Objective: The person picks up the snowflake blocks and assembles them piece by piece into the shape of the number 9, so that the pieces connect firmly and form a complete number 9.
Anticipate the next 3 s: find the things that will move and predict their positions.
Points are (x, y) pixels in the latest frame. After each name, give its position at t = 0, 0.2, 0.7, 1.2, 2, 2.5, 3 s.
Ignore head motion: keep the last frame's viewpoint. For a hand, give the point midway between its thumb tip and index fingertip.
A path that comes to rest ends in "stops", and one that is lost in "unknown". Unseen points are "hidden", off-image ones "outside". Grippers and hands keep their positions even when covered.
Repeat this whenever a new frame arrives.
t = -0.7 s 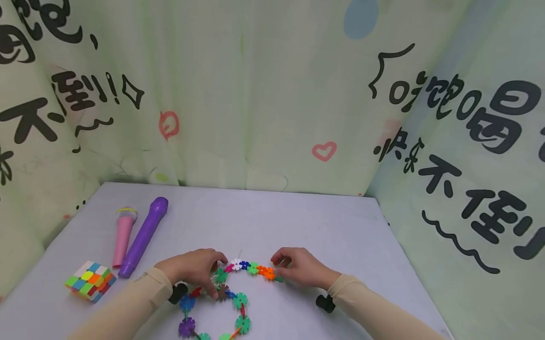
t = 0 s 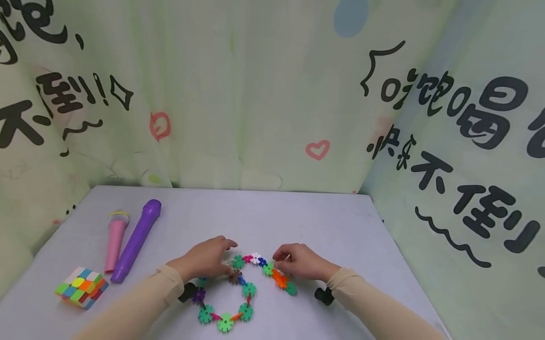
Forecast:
colorful snowflake block chain shaped like a 9: (236, 278) (236, 277) (243, 274) (258, 263) (266, 261) (267, 261) hidden
left hand: (241, 259) (222, 261) (226, 262) (234, 254) (241, 260) (244, 260) unknown
right hand: (280, 261) (273, 255) (275, 256) (288, 255) (294, 260) (290, 260) unknown

